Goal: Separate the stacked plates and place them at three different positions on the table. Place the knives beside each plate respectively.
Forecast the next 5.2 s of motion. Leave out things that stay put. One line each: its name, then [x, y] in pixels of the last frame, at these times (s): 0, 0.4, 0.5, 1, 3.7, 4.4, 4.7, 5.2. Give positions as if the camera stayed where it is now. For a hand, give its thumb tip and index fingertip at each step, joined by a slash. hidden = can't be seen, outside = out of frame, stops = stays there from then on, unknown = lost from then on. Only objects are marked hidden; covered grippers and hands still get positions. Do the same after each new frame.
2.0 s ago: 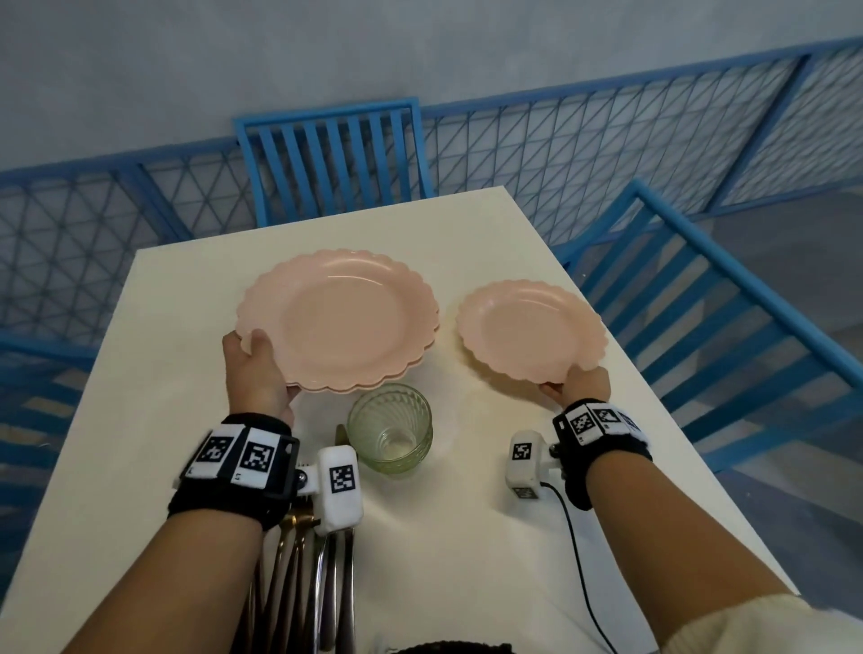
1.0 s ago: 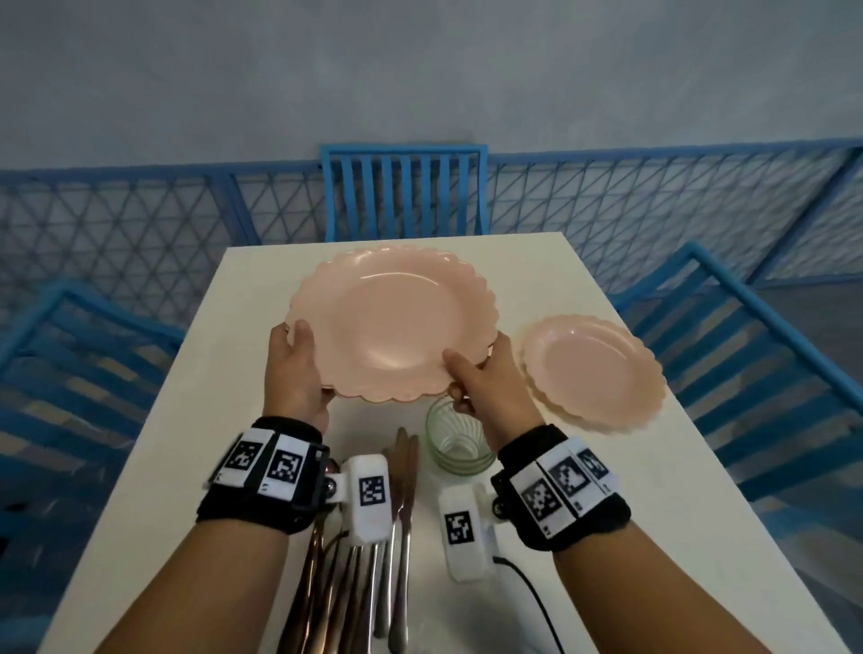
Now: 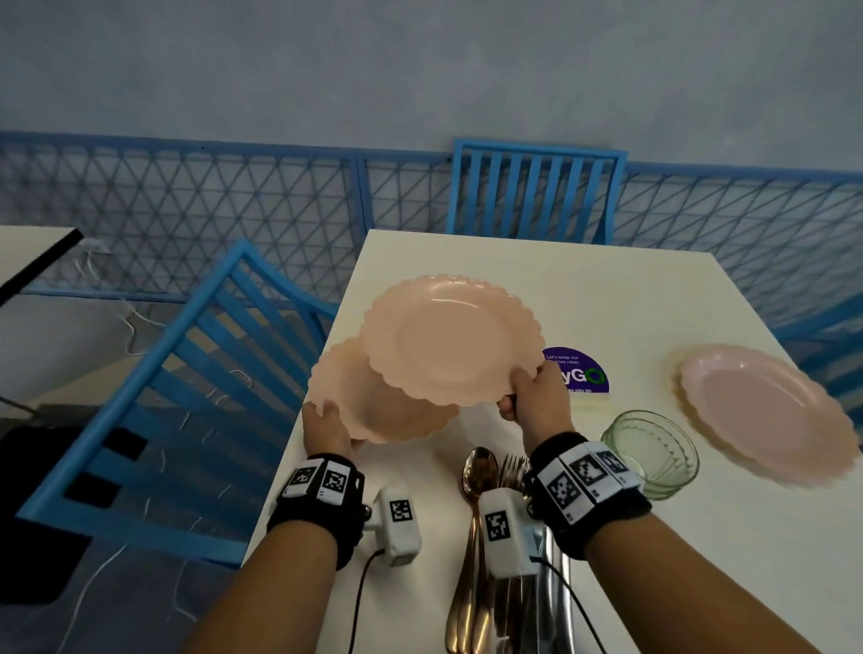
pink scalloped plate: [452, 338] [460, 338] [465, 339] hidden [558, 275] stops
silver table knife: [551, 553] [551, 553] [551, 553] [551, 553] [551, 553] [548, 507] [552, 507] [556, 496]
silver table knife: [561, 593] [561, 593] [561, 593] [561, 593] [561, 593] [557, 504] [556, 503] [557, 491]
silver table knife: [546, 593] [546, 593] [546, 593] [546, 593] [546, 593] [551, 506] [553, 504] [554, 493]
left hand: [328, 403]/[318, 394] [336, 419]/[328, 413] [336, 422]/[326, 420] unknown

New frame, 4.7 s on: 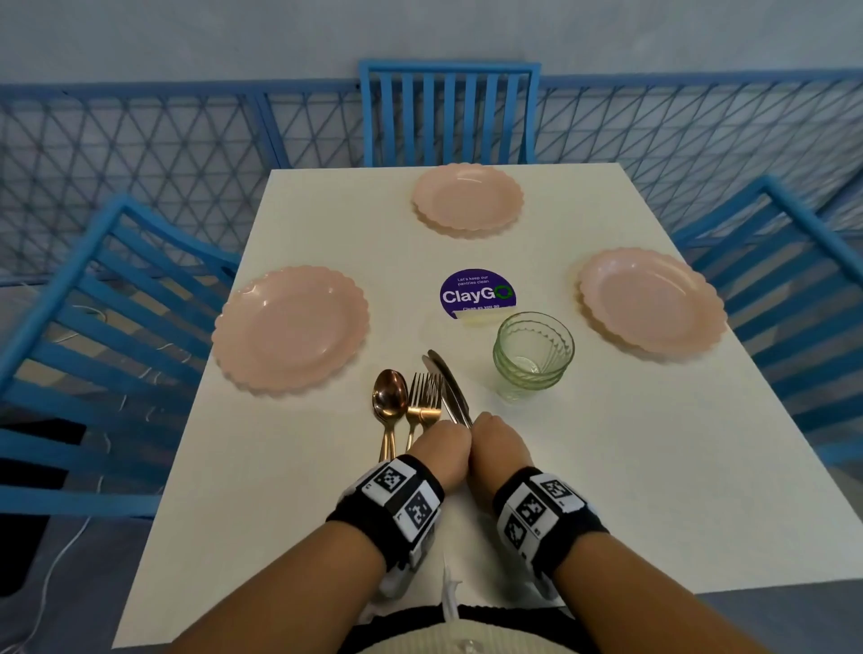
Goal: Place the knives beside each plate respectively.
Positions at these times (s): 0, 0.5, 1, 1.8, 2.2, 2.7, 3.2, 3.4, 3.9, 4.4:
silver table knife: [454, 411] [458, 402] [450, 354] [324, 306] [296, 241] [295, 265] [284, 369] [279, 415] [295, 400] [295, 393]
silver table knife: [462, 409] [464, 399] [461, 357] [375, 302] [388, 277] [379, 288] [390, 309] stops
silver table knife: [458, 410] [460, 400] [456, 357] [376, 308] [387, 292] [380, 303] [391, 320] [387, 320] [390, 315] [391, 314]
left hand: [456, 443]/[457, 443] [464, 430]/[460, 428] [456, 365]/[454, 382] [328, 297]/[343, 309] [285, 244]/[305, 259] [285, 269]/[293, 277] [285, 389]/[295, 386] [302, 432]/[273, 424] [249, 459]/[280, 424] [256, 447]/[272, 427]
right hand: [480, 437]/[480, 427] [473, 425]/[475, 418] [451, 401]/[462, 372] [366, 313]/[363, 319] [381, 286]/[373, 290] [374, 301]/[365, 299] [384, 324]/[375, 319] [380, 327]/[370, 323] [381, 321]/[373, 315] [383, 320]/[375, 314]

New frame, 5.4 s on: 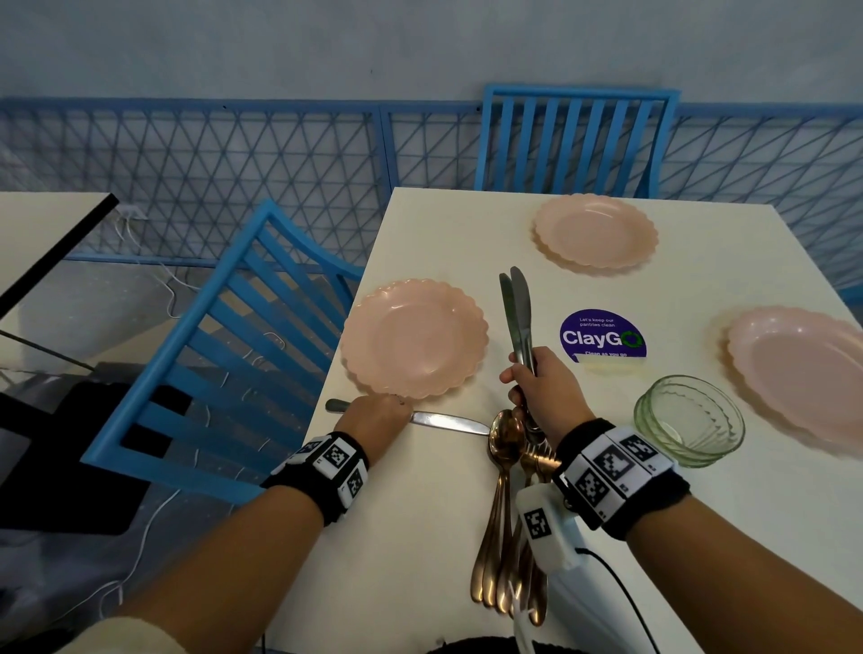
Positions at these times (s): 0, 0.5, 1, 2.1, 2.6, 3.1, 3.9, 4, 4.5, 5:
silver table knife: [527, 352] [531, 351] [576, 368] outside [761, 290] [768, 309] [800, 322] [799, 322] [767, 315] [765, 316]
silver table knife: [518, 355] [521, 354] [555, 360] outside [829, 337] [826, 347] [822, 352] [822, 354] [830, 354] [823, 356]
left hand: [379, 437]/[393, 430] [398, 418]/[409, 400] [560, 359]/[569, 379] [857, 329]/outside [817, 321]/[846, 336] [816, 330]/[843, 345] [812, 334]/[834, 350] [815, 335]/[834, 350] [820, 336]/[848, 350] [812, 339]/[841, 352]
right hand: [517, 362]/[508, 357] [520, 361]/[510, 354] [558, 379]/[548, 390] outside [796, 294]/[766, 289] [805, 309]/[773, 307] [806, 320]/[785, 311] [804, 322]/[786, 315] [796, 315]/[778, 304] [793, 312]/[777, 309]

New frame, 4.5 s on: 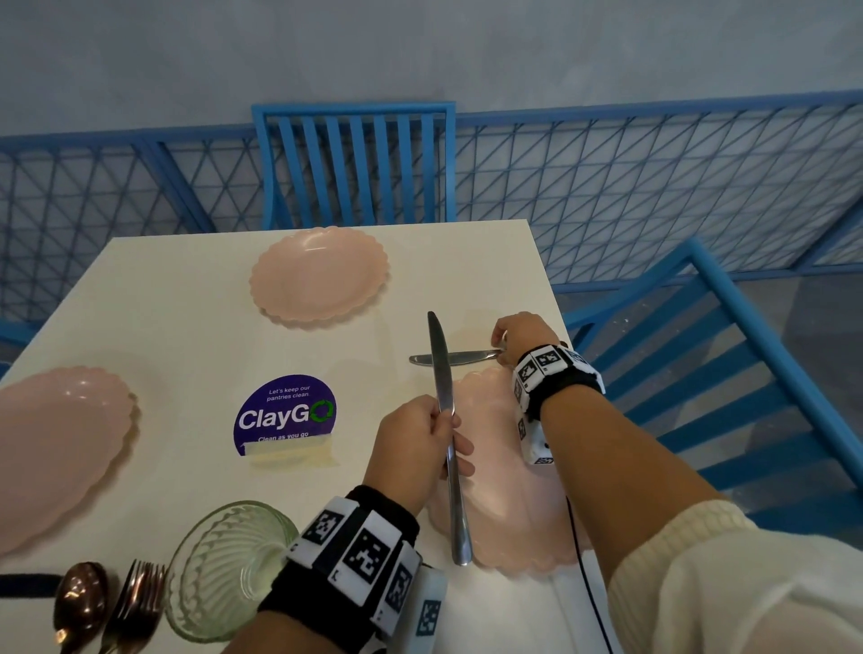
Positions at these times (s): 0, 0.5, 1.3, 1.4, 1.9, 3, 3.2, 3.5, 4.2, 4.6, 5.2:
silver table knife: [448, 433] [440, 436] [440, 443] [440, 442] [441, 444] [445, 451] [446, 451] [447, 454] [450, 462] [453, 468] hidden
left hand: [445, 408]/[462, 427] [438, 412]/[454, 431] [437, 418]/[454, 436] [437, 419]/[453, 437] [437, 420]/[453, 438] [442, 427]/[458, 446] [443, 428]/[459, 447] [444, 428]/[461, 448] [447, 434]/[465, 453] [449, 440]/[467, 461] unknown

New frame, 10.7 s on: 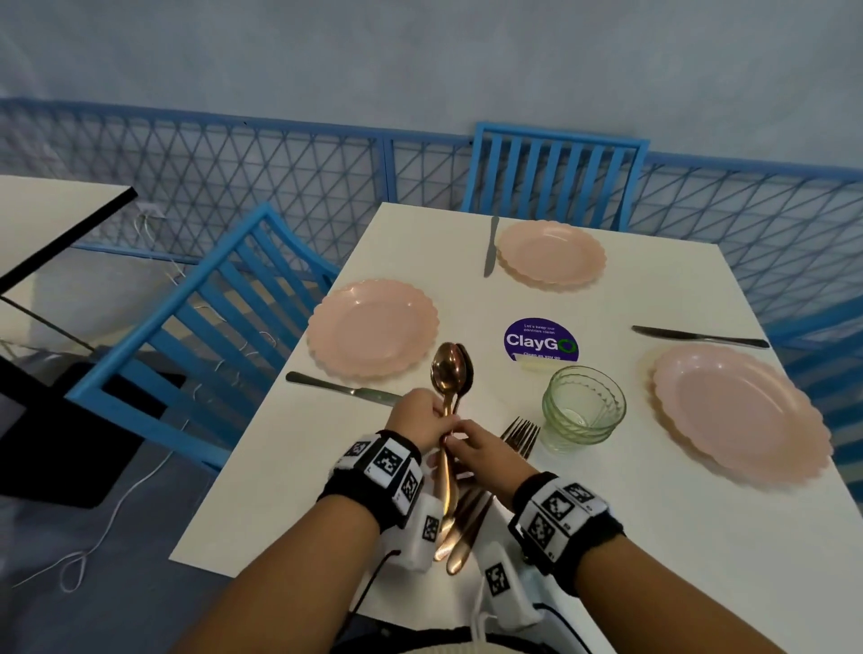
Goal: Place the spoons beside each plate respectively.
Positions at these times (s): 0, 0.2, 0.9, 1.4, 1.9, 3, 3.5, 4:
copper spoon: [448, 407] [443, 376] [354, 391] [355, 419] [357, 411] [315, 380] [315, 380] hidden
copper spoon: [452, 409] [449, 378] [453, 351] [451, 359] [452, 357] [507, 299] [622, 269] [590, 273]
copper spoon: [456, 410] [455, 379] [455, 354] [452, 362] [453, 360] [509, 304] [676, 287] [699, 288]
left hand: [461, 415]/[452, 427] [450, 388]/[446, 391] [339, 401]/[343, 402] [337, 408]/[343, 403] [344, 396]/[354, 390] [508, 299]/[511, 304] [649, 249]/[648, 262] [623, 257]/[620, 266]
right hand: [445, 434]/[438, 432] [435, 412]/[425, 412] [445, 368]/[427, 367] [445, 374]/[427, 374] [446, 370]/[428, 370] [501, 314]/[488, 320] [684, 289]/[663, 293] [738, 289]/[716, 288]

